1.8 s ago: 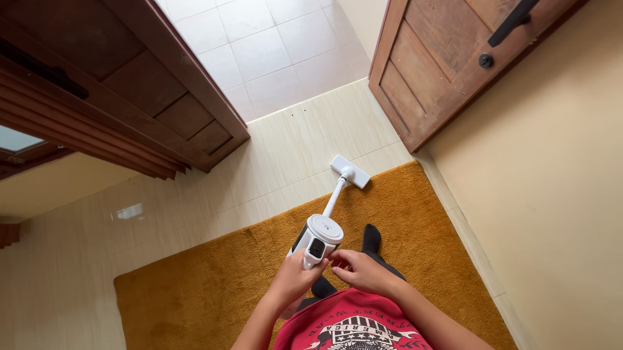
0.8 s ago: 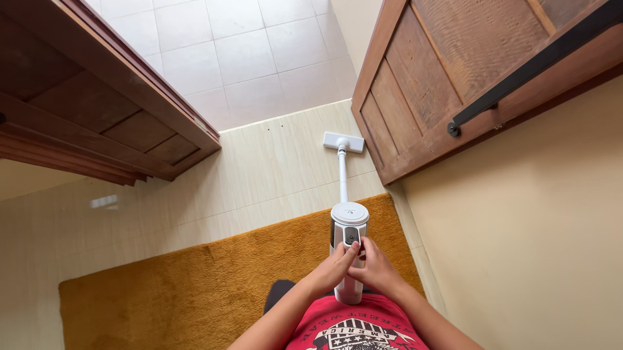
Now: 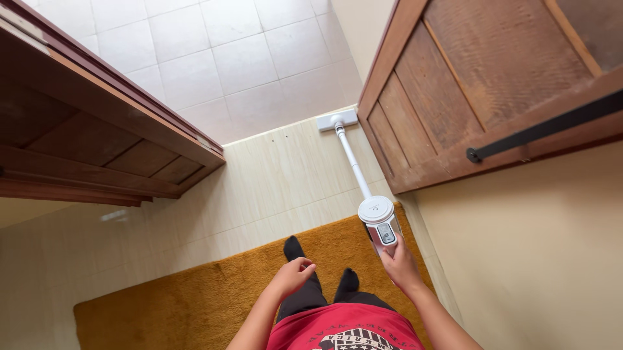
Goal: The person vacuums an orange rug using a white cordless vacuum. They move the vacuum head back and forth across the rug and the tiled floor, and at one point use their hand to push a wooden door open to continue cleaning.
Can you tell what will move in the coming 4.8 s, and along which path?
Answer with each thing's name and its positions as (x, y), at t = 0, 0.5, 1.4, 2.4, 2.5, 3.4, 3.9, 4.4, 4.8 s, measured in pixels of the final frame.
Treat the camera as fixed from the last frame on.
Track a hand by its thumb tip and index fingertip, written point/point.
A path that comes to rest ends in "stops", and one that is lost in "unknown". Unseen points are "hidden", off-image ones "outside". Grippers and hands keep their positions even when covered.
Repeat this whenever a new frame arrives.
white cordless stick vacuum: (375, 208) (373, 198) (448, 263) (336, 212) (334, 215) (422, 274) (402, 254) (329, 226) (318, 258)
left hand: (314, 266)/(310, 264) (301, 263)/(298, 262) (351, 266)/(344, 263) (286, 294)/(283, 293) (285, 290)/(281, 289) (345, 269)/(337, 265) (338, 298)/(330, 296) (318, 331)/(312, 329) outside
right hand: (385, 249)/(393, 232) (382, 234)/(391, 221) (468, 301)/(470, 283) (356, 240)/(358, 231) (354, 244)/(356, 235) (447, 314)/(449, 294) (428, 281)/(418, 271) (352, 247)/(347, 240) (343, 289)/(340, 271)

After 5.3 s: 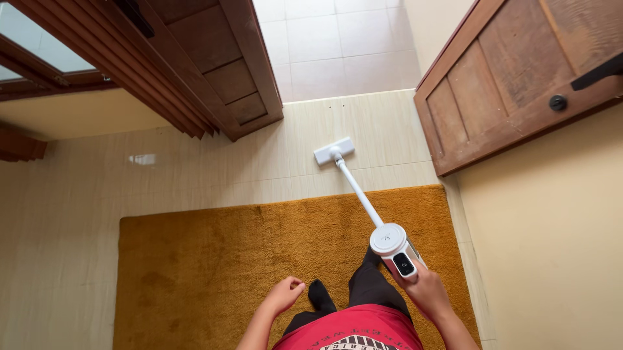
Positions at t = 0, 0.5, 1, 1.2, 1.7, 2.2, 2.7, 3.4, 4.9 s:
white cordless stick vacuum: (386, 236) (371, 218) (342, 163) (337, 158) (323, 182) (323, 234) (323, 211) (330, 159) (271, 261)
left hand: (304, 285)/(300, 283) (328, 277)/(327, 275) (361, 220)/(350, 209) (359, 211)/(345, 197) (345, 221)/(332, 209) (346, 277)/(337, 265) (346, 246)/(341, 240) (351, 184)/(345, 186) (270, 298)/(265, 295)
right hand: (393, 272)/(404, 267) (378, 250)/(387, 250) (348, 193)/(354, 190) (340, 188)/(347, 185) (325, 214)/(327, 211) (357, 264)/(353, 259) (370, 275)/(367, 269) (391, 247)/(387, 242) (372, 281)/(370, 273)

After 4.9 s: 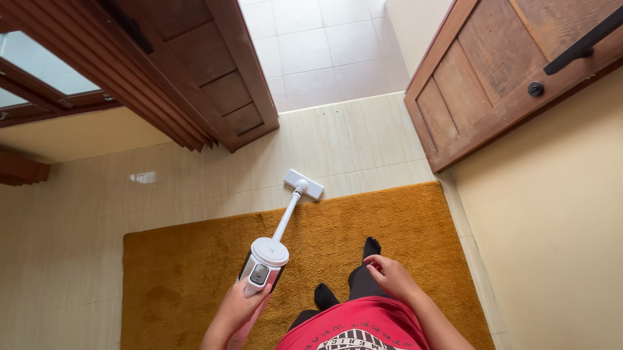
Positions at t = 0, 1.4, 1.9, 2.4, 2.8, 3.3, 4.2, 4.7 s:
white cordless stick vacuum: (270, 253) (344, 164) (308, 235) (296, 251) (340, 211) (404, 148) (439, 178) (451, 232)
left hand: (270, 287)/(265, 285) (351, 184)/(349, 193) (311, 266)/(308, 269) (296, 287)/(287, 289) (346, 240)/(338, 241) (424, 175)/(412, 177) (371, 250)/(361, 246) (339, 281)/(332, 278)
right hand: (368, 268)/(366, 261) (424, 235)/(421, 232) (391, 271)/(389, 266) (386, 277)/(385, 272) (396, 260)/(394, 256) (403, 200)/(414, 181) (453, 214)/(457, 205) (466, 272)/(471, 265)

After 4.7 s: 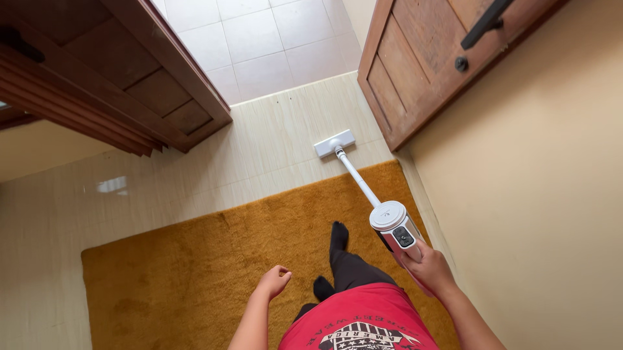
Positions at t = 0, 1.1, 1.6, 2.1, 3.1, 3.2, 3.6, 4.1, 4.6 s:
white cordless stick vacuum: (386, 215) (388, 204) (327, 191) (333, 198) (335, 183) (324, 184) (267, 196) (312, 192) (392, 188)
left hand: (291, 274)/(286, 271) (325, 297)/(321, 298) (336, 315)/(336, 314) (330, 285)/(331, 283) (316, 246)/(317, 247) (310, 249)/(311, 250) (285, 265)/(285, 265) (307, 218)/(296, 216) (380, 212)/(367, 202)
right hand: (401, 253)/(407, 244) (427, 222)/(407, 217) (365, 197)/(351, 191) (370, 201)/(353, 198) (375, 191)/(363, 187) (363, 191)/(352, 187) (302, 201)/(291, 197) (347, 201)/(332, 198) (425, 209)/(411, 204)

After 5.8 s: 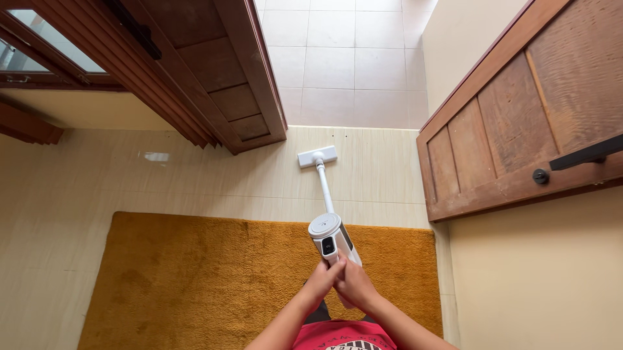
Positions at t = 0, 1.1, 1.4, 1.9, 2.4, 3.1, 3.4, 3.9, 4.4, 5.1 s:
white cordless stick vacuum: (326, 227) (278, 232) (257, 243) (269, 236) (312, 199) (331, 234) (341, 284) outside (366, 281) (350, 195)
left hand: (343, 259)/(345, 254) (281, 262)/(278, 265) (252, 275)/(250, 271) (268, 267)/(262, 263) (311, 224)/(306, 223) (330, 255)/(327, 263) (341, 312)/(339, 320) outside (374, 313)/(367, 313) (357, 214)/(352, 220)
right hand: (332, 276)/(332, 250) (363, 278)/(373, 254) (352, 270)/(361, 246) (356, 281)/(363, 261) (353, 299)/(356, 286) (383, 345)/(384, 331) outside outside outside (376, 325)/(378, 317)

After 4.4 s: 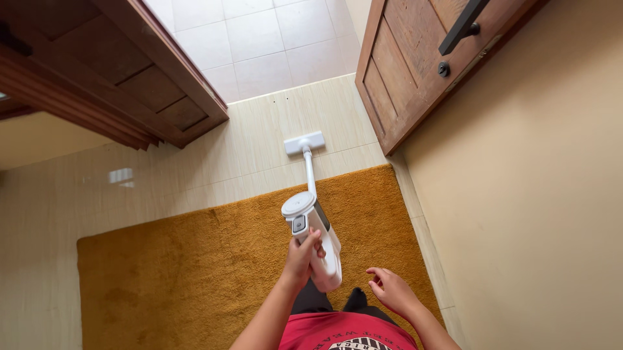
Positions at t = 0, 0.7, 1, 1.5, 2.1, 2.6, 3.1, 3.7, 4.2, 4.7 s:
white cordless stick vacuum: (305, 208) (280, 141) (274, 152) (261, 206) (257, 269) (219, 299) outside outside outside outside
left hand: (318, 233)/(313, 235) (291, 156)/(289, 164) (281, 169)/(280, 175) (260, 224)/(259, 228) (257, 287)/(250, 296) (204, 324)/(195, 325) outside outside outside outside
right hand: (370, 282)/(369, 273) (338, 250)/(340, 244) (334, 258)/(337, 250) (336, 284)/(339, 275) outside/(339, 345) outside outside outside outside outside

